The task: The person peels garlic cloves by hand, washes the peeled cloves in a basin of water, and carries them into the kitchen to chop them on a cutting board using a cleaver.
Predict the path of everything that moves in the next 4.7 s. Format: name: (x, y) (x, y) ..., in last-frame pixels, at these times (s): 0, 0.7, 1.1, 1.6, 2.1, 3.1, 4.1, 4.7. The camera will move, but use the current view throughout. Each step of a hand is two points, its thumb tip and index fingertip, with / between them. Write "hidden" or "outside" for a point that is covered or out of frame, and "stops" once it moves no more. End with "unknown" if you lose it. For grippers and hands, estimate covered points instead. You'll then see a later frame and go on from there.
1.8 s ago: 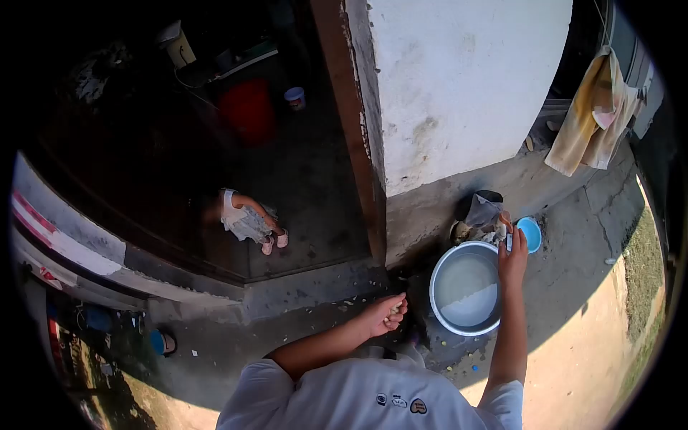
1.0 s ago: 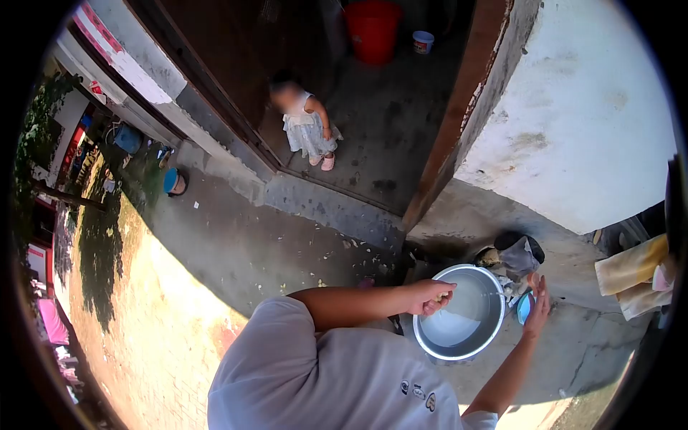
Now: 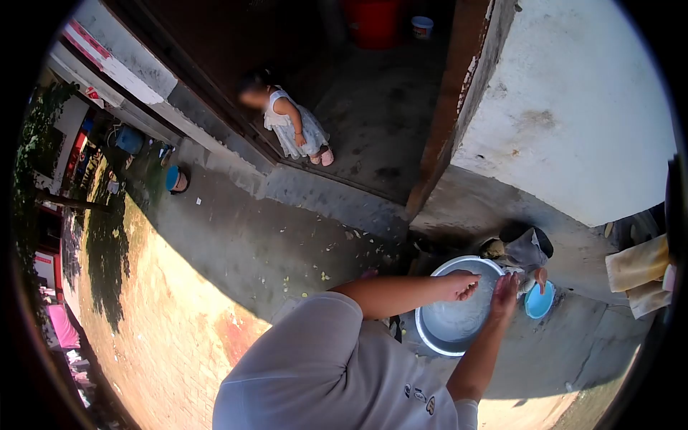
peeled garlic cloves: (469, 289) hidden hidden hidden (502, 289) hidden hidden hidden
left hand: (481, 276)/(477, 285) (517, 285)/(518, 285) (515, 292)/(518, 294) (514, 282)/(518, 285) (511, 275)/(516, 282) (513, 285)/(516, 286) (507, 275)/(506, 280) (507, 274)/(506, 278)
right hand: (516, 279)/(514, 271) (520, 287)/(513, 276) (515, 283)/(505, 278) (523, 295)/(518, 287) (519, 306)/(514, 299) (516, 282)/(517, 277) (519, 287)/(519, 282) (510, 287)/(508, 279)

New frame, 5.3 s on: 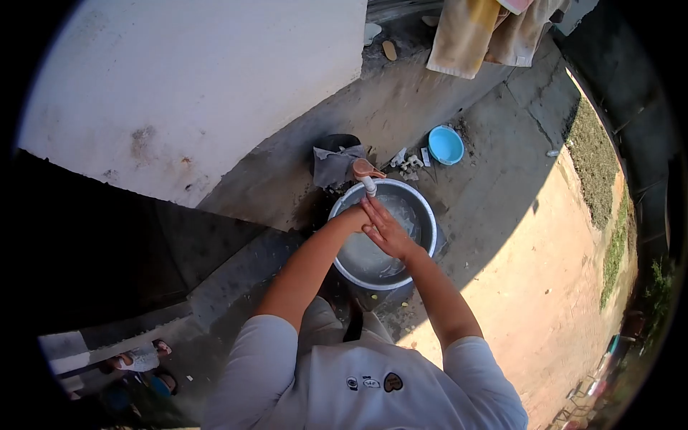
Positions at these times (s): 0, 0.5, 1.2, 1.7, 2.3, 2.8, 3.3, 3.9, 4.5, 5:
left hand: (380, 219)/(382, 210) (250, 239)/(252, 250) (144, 295)/(148, 303) (119, 235)/(117, 241) (127, 124)/(125, 129) (154, 58)/(150, 64) (168, 19)/(167, 22) outside/(176, 0) (153, 8)/(153, 10) (134, 35)/(133, 37)
right hand: (368, 225)/(367, 200) (352, 178)/(351, 156) (192, 230)/(201, 235) (154, 142)/(162, 139) (193, 71)/(197, 73) (214, 27)/(218, 28) outside outside outside (135, 15)/(136, 18)

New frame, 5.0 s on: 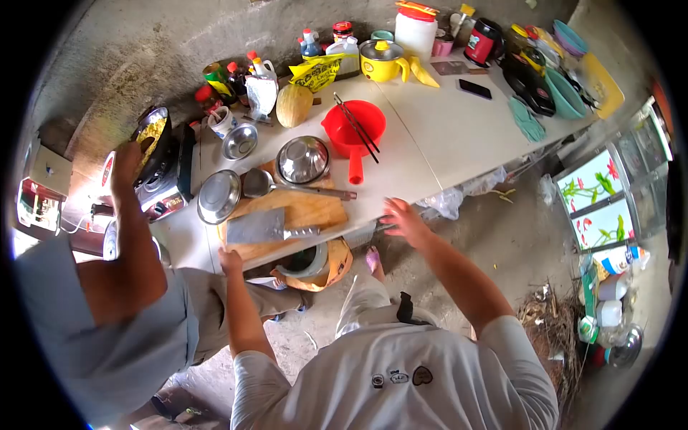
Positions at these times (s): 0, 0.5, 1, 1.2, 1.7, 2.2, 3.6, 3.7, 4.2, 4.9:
red plastic water ladle: (355, 128) (359, 110) (368, 91) stops
shiny domed steel bowl: (302, 160) (302, 160) (302, 160) (301, 161) (326, 127) (331, 116) stops
wooden cutting board: (285, 218) (285, 218) (285, 218) (285, 218) (284, 207) (279, 206) (366, 188) (365, 186) (365, 190) (362, 179)
left hand: (237, 249)/(232, 248) (227, 245)/(227, 243) (229, 244)/(227, 241) (230, 242)/(227, 241) (230, 241)/(227, 240) (231, 240)/(228, 237) (326, 215)/(319, 216) (325, 213)/(320, 215) (322, 243)/(318, 238) (324, 225)/(325, 222)
right hand: (389, 207)/(391, 205) (370, 141)/(372, 144) (340, 160)/(343, 164) (328, 157)/(329, 161) (346, 132)/(346, 133) (308, 160)/(305, 148) (428, 144)/(426, 132) (435, 146)/(435, 135) (443, 175)/(446, 171) (425, 159)/(426, 169)

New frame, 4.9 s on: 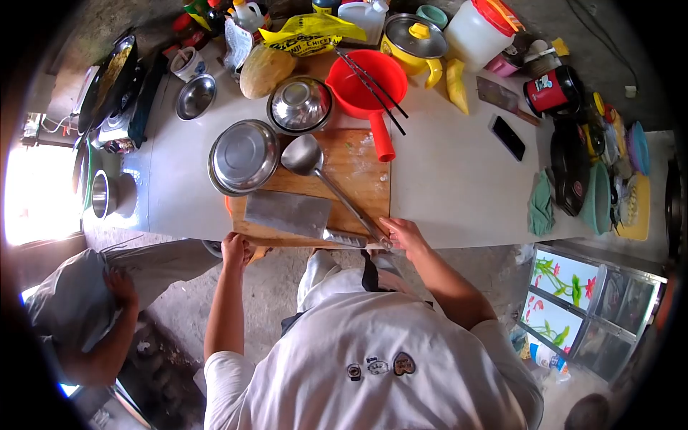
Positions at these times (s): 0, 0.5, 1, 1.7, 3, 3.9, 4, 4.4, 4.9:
peeled garlic cloves: hidden hidden hidden (291, 248) hidden (372, 192) stops
red plastic water ladle: (367, 85) (367, 85) (367, 85) (367, 85) (367, 85) (380, 79) stops
steel spatula: (324, 177) (324, 177) (326, 164) (336, 136) stops
steel-handled cleaver: (290, 214) (290, 214) (290, 214) (286, 206) (443, 242) (467, 228) (471, 227) (471, 229) (454, 230)
left hand: (243, 237)/(244, 236) (244, 234)/(245, 232) (251, 240)/(252, 235) (289, 231)/(294, 239) (347, 200)/(344, 196) (400, 155)/(381, 151) (415, 153)/(396, 149) (421, 158)/(411, 147) (346, 199)/(348, 181)
right hand: (383, 219)/(382, 224) (382, 204)/(388, 217) (385, 204)/(395, 202) (341, 221)/(329, 201) (448, 268)/(440, 249) (462, 272)/(459, 254) (464, 271)/(461, 253) (466, 273)/(464, 254) (446, 266)/(440, 249)

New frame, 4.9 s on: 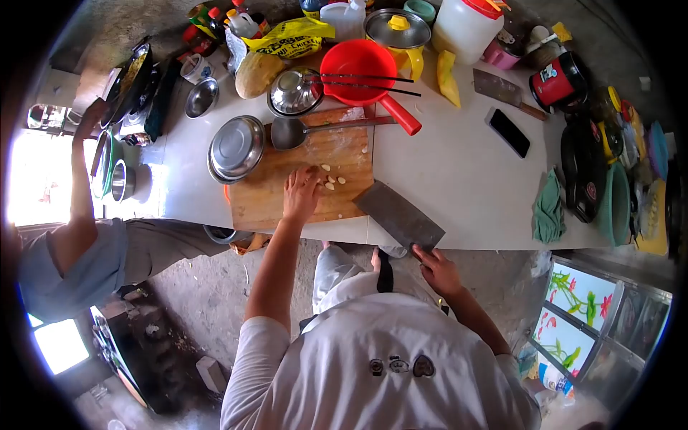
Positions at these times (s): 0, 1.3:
peeled garlic cloves: (329, 180) (270, 180)
steel-handled cleaver: (400, 216) (371, 217)
left hand: (322, 190)/(323, 172) (308, 202)/(306, 184)
right hand: (424, 266)/(417, 246) (359, 271)/(367, 248)

